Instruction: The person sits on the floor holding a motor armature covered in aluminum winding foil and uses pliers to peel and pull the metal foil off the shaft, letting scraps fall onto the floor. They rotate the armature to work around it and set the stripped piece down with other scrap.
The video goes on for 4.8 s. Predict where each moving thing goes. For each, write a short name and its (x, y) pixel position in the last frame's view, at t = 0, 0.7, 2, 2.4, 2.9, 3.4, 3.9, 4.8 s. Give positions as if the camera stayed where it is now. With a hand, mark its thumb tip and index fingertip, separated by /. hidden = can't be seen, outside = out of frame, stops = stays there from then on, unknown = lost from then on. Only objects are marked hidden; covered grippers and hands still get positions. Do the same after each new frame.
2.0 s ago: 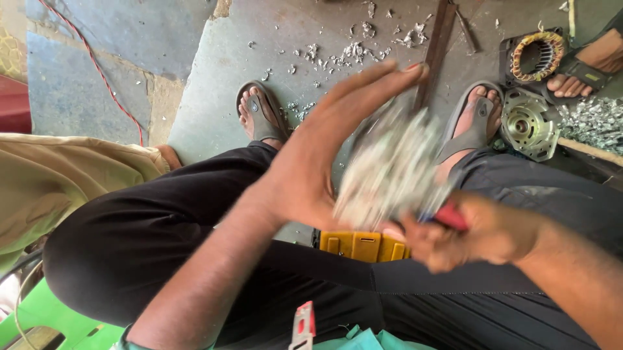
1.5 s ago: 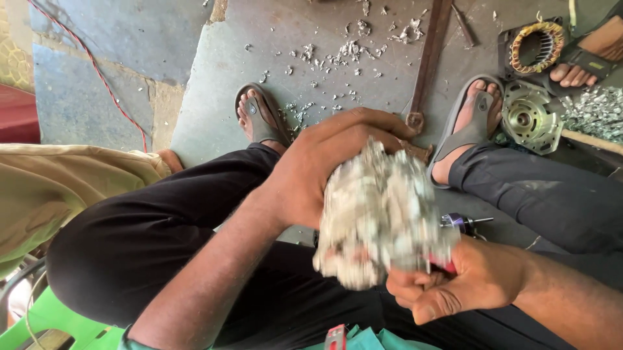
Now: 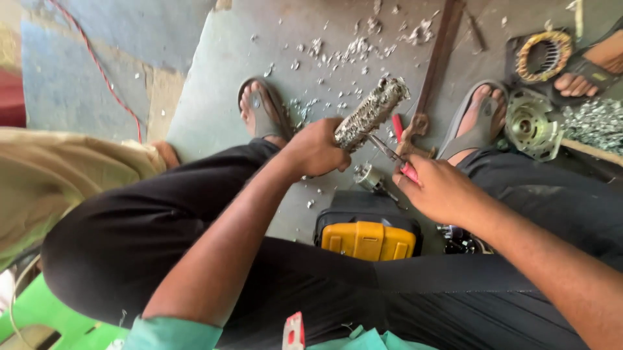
finned aluminum metal piece with tube: (365, 119) (374, 127) (341, 81) (338, 75) (342, 65) (341, 73) (402, 117) (377, 105)
red and blue handled pliers: (397, 161) (399, 174) (452, 158) (409, 175) (408, 179) (418, 179) (472, 139) (429, 142)
left hand: (350, 161)/(345, 139) (356, 166)/(352, 146) (333, 150)/(374, 99) (342, 143)/(353, 94) (358, 108)/(329, 54) (318, 113)/(337, 48) (402, 183)/(368, 86) (367, 164)/(344, 85)
right hand: (394, 178)/(405, 166) (391, 198)/(400, 188) (421, 180)/(408, 172) (390, 208)/(373, 195) (389, 209)/(379, 190) (394, 212)/(395, 188) (434, 170)/(434, 133) (421, 181)/(405, 163)

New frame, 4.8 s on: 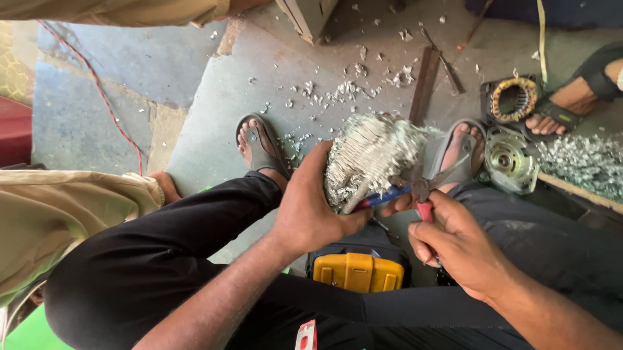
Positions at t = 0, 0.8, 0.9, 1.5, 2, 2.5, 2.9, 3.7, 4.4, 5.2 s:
finned aluminum metal piece with tube: (372, 160) (342, 153) (338, 154) (350, 163) (358, 172) (366, 158) (343, 126) (369, 156) (357, 151) (364, 163)
red and blue handled pliers: (419, 192) (398, 220) (395, 215) (387, 239) (387, 246) (400, 237) (419, 177) (407, 198) (400, 195) (398, 217)
left hand: (363, 214)/(342, 145) (344, 196)/(347, 134) (337, 192)/(354, 134) (314, 167)/(378, 151) (323, 164)/(372, 165) (346, 165)/(373, 131) (333, 149)/(331, 110) (385, 216)/(342, 135) (378, 205)/(327, 140) (385, 209)/(333, 152)
right hand: (412, 227)/(398, 209) (404, 259)/(391, 244) (405, 267)/(384, 235) (419, 288)/(373, 268) (430, 303)/(372, 284) (445, 303)/(389, 286) (438, 223)/(420, 195) (409, 227)/(399, 184) (394, 201)/(389, 189) (378, 217)/(383, 193)

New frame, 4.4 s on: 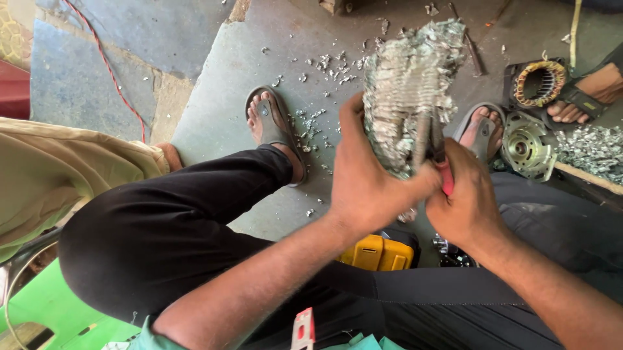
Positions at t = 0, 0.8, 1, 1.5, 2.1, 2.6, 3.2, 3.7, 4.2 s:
finned aluminum metal piece with tube: (409, 107) (410, 123) (404, 126) (421, 121) (392, 167) (393, 189) (375, 132) (380, 120) (384, 118)
red and blue handled pliers: (441, 163) (430, 189) (427, 195) (442, 170) (434, 215) (461, 208) (438, 176) (422, 176) (427, 167)
left hand: (429, 166)/(372, 97) (431, 174)/(375, 112) (446, 176)/(374, 121) (443, 172)/(402, 93) (365, 210)/(382, 152) (355, 233)/(370, 179) (367, 177)/(355, 103) (404, 172)/(353, 100) (414, 169)/(367, 102)
right hand: (433, 169)/(429, 157) (410, 188)/(418, 162) (413, 197)/(409, 189) (420, 214)/(419, 206) (439, 240)/(427, 227) (468, 222)/(469, 202) (448, 195)/(435, 156) (437, 213)/(422, 159) (435, 210)/(419, 162)

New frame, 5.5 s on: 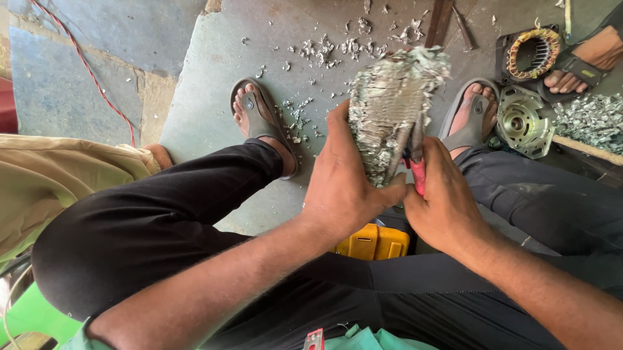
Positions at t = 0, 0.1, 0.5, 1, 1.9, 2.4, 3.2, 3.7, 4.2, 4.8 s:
finned aluminum metal piece with tube: (392, 117) (401, 116) (401, 111) (382, 164) (373, 124) (343, 123) (363, 67) (400, 105) (411, 111) (410, 115)
red and blue handled pliers: (416, 160) (420, 164) (425, 166) (477, 165) (439, 140) (427, 141) (413, 148) (430, 144) (429, 150) (431, 154)
left hand: (402, 179)/(350, 98) (411, 177)/(359, 100) (408, 182)/(357, 92) (332, 225)/(354, 157) (347, 181)/(356, 102) (315, 173)/(311, 130) (360, 132)/(320, 40) (401, 169)/(358, 86) (410, 169)/(369, 88) (401, 173)/(368, 91)
right hand: (409, 183)/(411, 142) (400, 183)/(410, 141) (406, 192)/(402, 163) (481, 157)/(474, 128) (441, 158)/(446, 120) (439, 157)/(439, 123) (414, 192)/(398, 140) (423, 177)/(424, 118) (417, 186)/(409, 141) (427, 177)/(410, 155)

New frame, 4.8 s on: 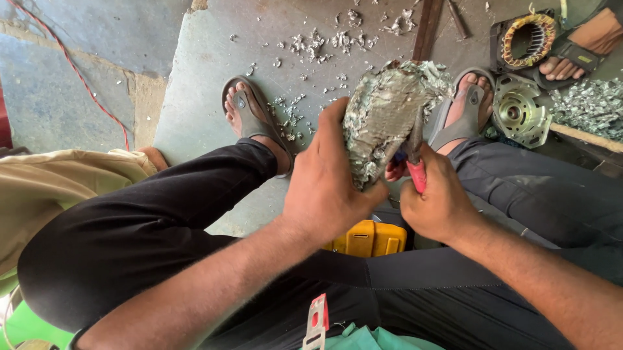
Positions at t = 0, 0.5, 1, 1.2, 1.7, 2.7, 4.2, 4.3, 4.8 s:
finned aluminum metal piece with tube: (386, 122) (356, 127) (336, 104) (354, 116) (360, 119) (375, 137) (345, 109) (340, 96) (370, 123)
red and blue handled pliers: (413, 157) (426, 127) (399, 132) (399, 150) (401, 144) (406, 176) (401, 148) (400, 148) (414, 143)
left hand: (379, 180)/(341, 99) (330, 192)/(314, 111) (356, 163)/(304, 85) (370, 175)/(323, 101) (381, 177)/(327, 102) (401, 191)/(343, 119) (356, 170)/(313, 71) (341, 162)/(305, 78) (383, 184)/(329, 100)
right hand: (409, 180)/(391, 158) (443, 144)/(428, 113) (409, 158)/(389, 121) (401, 175)/(385, 127) (407, 171)/(400, 121) (364, 199)/(367, 160) (426, 161)/(409, 124) (414, 168)/(397, 130) (405, 172)/(404, 128)

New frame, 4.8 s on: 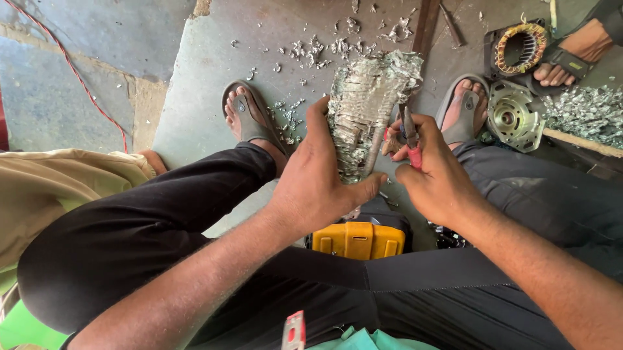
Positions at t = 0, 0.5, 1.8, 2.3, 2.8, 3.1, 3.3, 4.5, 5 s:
finned aluminum metal piece with tube: (366, 119) (381, 126) (359, 167) (361, 121) (355, 108) (354, 108) (354, 105) (384, 145) (380, 152)
red and blue handled pliers: (410, 141) (410, 150) (454, 129) (416, 134) (400, 147) (401, 149) (396, 160) (411, 167) (413, 172)
left hand: (379, 180)/(326, 97) (389, 187)/(342, 107) (357, 230)/(343, 133) (351, 186)/(326, 98) (336, 162)/(320, 73) (334, 165)/(316, 79) (342, 164)/(317, 83) (392, 200)/(351, 128) (388, 205)/(347, 137)
right hand: (401, 169)/(400, 126) (400, 178)/(395, 143) (469, 128)/(466, 108) (420, 153)/(416, 124) (409, 178)/(380, 130) (414, 184)/(382, 138) (409, 193)/(374, 147) (391, 173)/(388, 145) (395, 176)/(385, 158)

